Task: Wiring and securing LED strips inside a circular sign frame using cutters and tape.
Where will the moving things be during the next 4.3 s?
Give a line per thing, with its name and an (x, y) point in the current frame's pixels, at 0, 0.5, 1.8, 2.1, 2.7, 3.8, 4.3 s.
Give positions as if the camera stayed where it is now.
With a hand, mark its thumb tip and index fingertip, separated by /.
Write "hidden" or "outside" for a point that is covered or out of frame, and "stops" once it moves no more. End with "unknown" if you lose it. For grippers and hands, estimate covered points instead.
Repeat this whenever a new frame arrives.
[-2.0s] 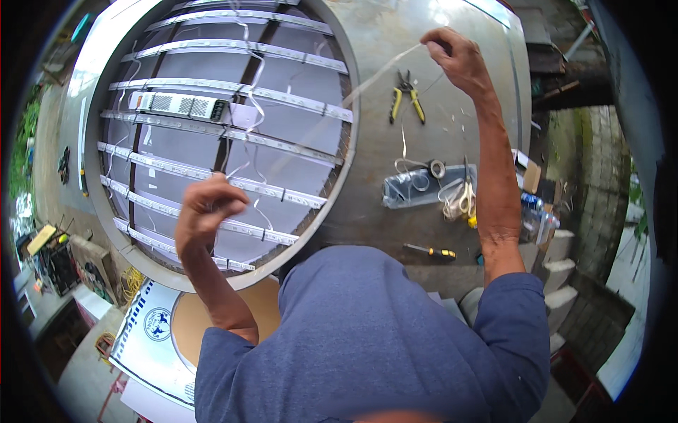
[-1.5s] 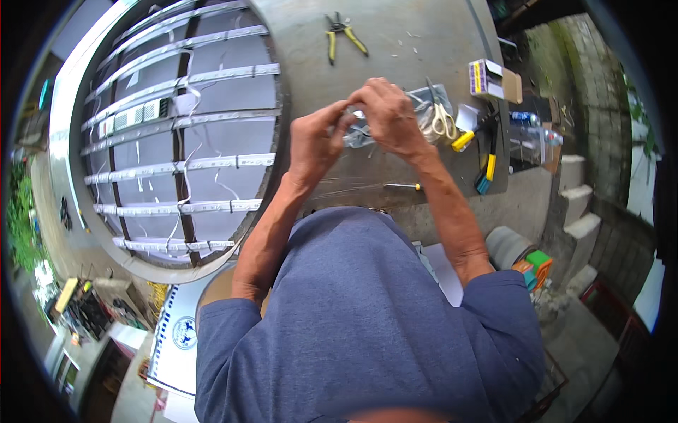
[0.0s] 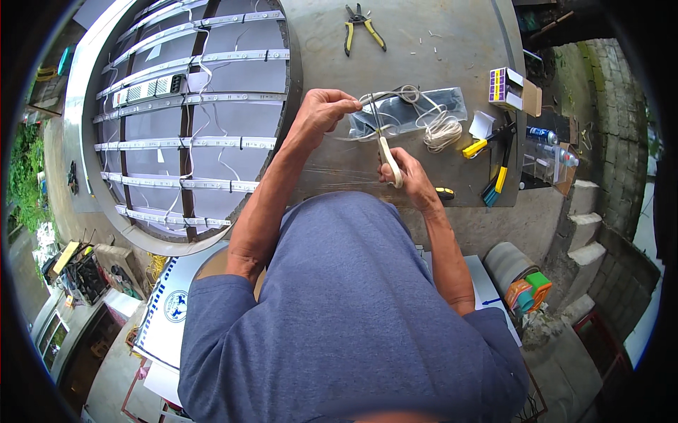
length of thin white wire: (366, 132) (356, 144) (336, 178) (327, 170) (330, 163) (344, 119) (341, 105)
cream-handled scissors: (386, 150) (381, 144) (367, 92) stops
left hand: (359, 104)/(360, 105) (360, 110)/(362, 112) (351, 123)/(352, 115) (341, 125)/(342, 119) (348, 121)/(343, 114) (350, 122)/(344, 119) (332, 104)/(334, 104)
right hand: (381, 169)/(381, 159) (377, 160)/(378, 155) (361, 112)/(357, 108) (350, 116)/(347, 113) (351, 115)/(352, 111) (351, 112)/(348, 117) (349, 107)/(347, 109)

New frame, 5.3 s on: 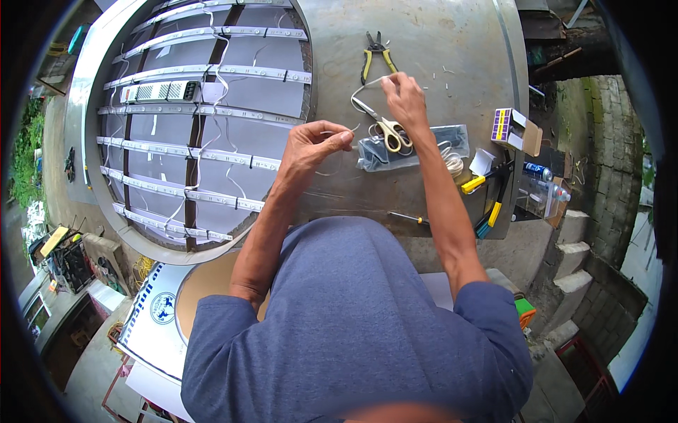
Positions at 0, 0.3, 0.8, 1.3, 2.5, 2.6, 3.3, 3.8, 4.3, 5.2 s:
length of thin white wire: (350, 132) (345, 131) (324, 156) (333, 182) (318, 197) (316, 196) (345, 118) (344, 134) (351, 151) (348, 135)
yellow-and-black wire stripper: (376, 53) (377, 56) (414, 49) (381, 148) (372, 154) (372, 153) (374, 156) (427, 142) (373, 126) (385, 151)
left hand: (349, 136)/(350, 137) (347, 132)/(347, 133) (339, 109)/(341, 107) (350, 123)/(351, 119) (350, 131)/(347, 124) (349, 131)/(347, 125) (356, 124)/(359, 127) (332, 132)/(345, 136) (362, 157)/(357, 155) (337, 135)/(343, 139)
right hand: (379, 80)/(388, 81) (358, 68)/(389, 59) (422, 60)/(408, 64) (390, 167)/(373, 156) (376, 176)/(380, 173) (374, 175)/(380, 172) (380, 174)/(372, 180) (426, 153)/(410, 156) (356, 149)/(366, 137) (401, 170)/(391, 182)

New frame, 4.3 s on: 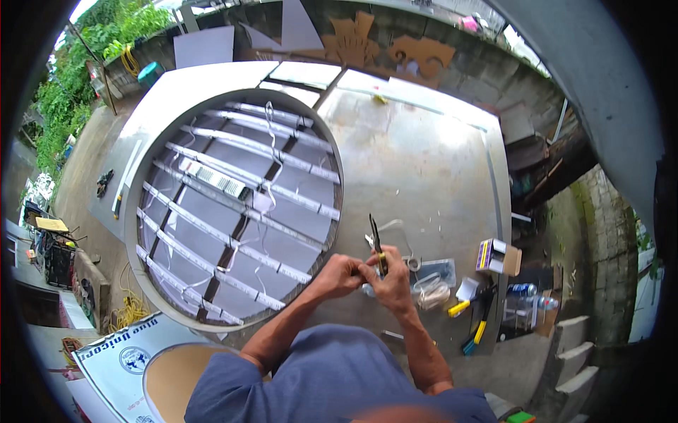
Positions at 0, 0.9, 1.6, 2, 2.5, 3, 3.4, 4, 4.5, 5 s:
length of thin white wire: (360, 271) (362, 254) (364, 255) (364, 258) (363, 259) (360, 259) (362, 260) (349, 266) (345, 266) (348, 297)
yellow-and-black wire stripper: (379, 252) (385, 268) (379, 278) (376, 280) (375, 280) (374, 281) (377, 280) (415, 253) (429, 250) (429, 250)
left hand: (367, 276)/(364, 275) (355, 253)/(358, 256) (361, 257)/(360, 260) (362, 259)/(361, 261) (361, 259)/(360, 261) (359, 259)/(357, 261) (362, 260)/(360, 262) (347, 255)/(353, 259) (339, 265)/(345, 270) (346, 297)/(347, 304)
right hand: (364, 268)/(373, 261) (396, 283)/(387, 291) (379, 291)/(372, 291) (376, 292)/(370, 294) (372, 292)/(379, 296) (370, 292)/(381, 297) (372, 293)/(382, 291) (415, 257)/(404, 266) (399, 250)/(405, 235) (359, 298)/(351, 292)

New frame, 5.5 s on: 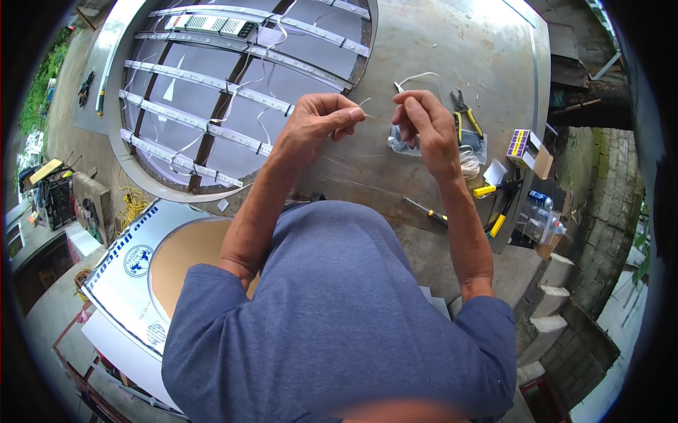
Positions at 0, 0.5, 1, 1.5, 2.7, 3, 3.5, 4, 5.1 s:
length of thin white wire: (364, 109) (362, 82) (381, 53) (374, 42) (373, 41) (372, 39) (372, 36) (375, 35) (381, 34)
left hand: (362, 119)/(362, 123) (356, 83)/(359, 89) (375, 57)/(380, 58) (367, 42)/(371, 45) outside outside (345, 1)/outside (350, 2)/(350, 0) (356, 4)/(359, 1)
right hand: (403, 105)/(394, 107) (371, 93)/(372, 83) (389, 53)/(391, 49) (379, 34)/(380, 30) outside outside outside outside outside

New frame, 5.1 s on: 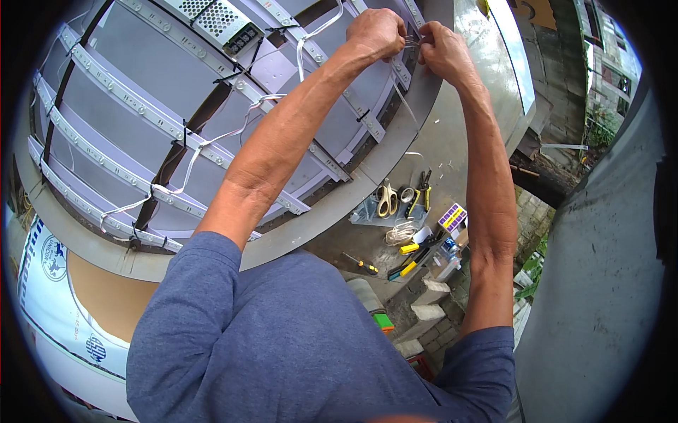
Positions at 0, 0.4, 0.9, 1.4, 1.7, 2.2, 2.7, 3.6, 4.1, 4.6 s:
length of thin white wire: (402, 97) (403, 97) (406, 99) (408, 99) (408, 98) (397, 95) (398, 98) (395, 93) stops
right hand: (422, 44)/(419, 34) (412, 45)/(418, 33) (412, 46)/(411, 39) (413, 43)/(411, 36) (414, 44)/(413, 38) (406, 40)/(406, 48) (406, 42)/(404, 49) (415, 60)/(418, 47) (405, 50)/(409, 46) (412, 47)/(410, 53)

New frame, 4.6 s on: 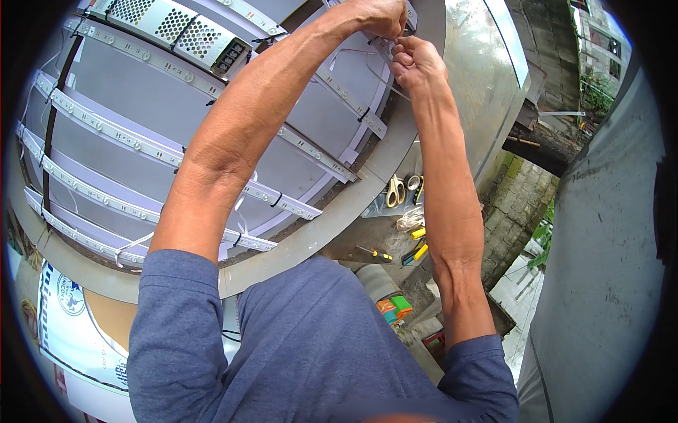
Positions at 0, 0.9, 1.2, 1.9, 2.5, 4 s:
length of thin white wire: (386, 81) (376, 74) (364, 74) (367, 74) (369, 74) (375, 79)
left hand: (386, 34)/(390, 31) (386, 32)/(388, 29) (377, 33)/(381, 29) (355, 27)/(361, 22) (384, 35)/(388, 32) (384, 36)/(389, 33)
right hand: (401, 35)/(400, 42) (395, 44)/(399, 39) (396, 46)/(395, 45) (362, 33)/(366, 37) (395, 46)/(400, 41) (401, 39)/(398, 44)

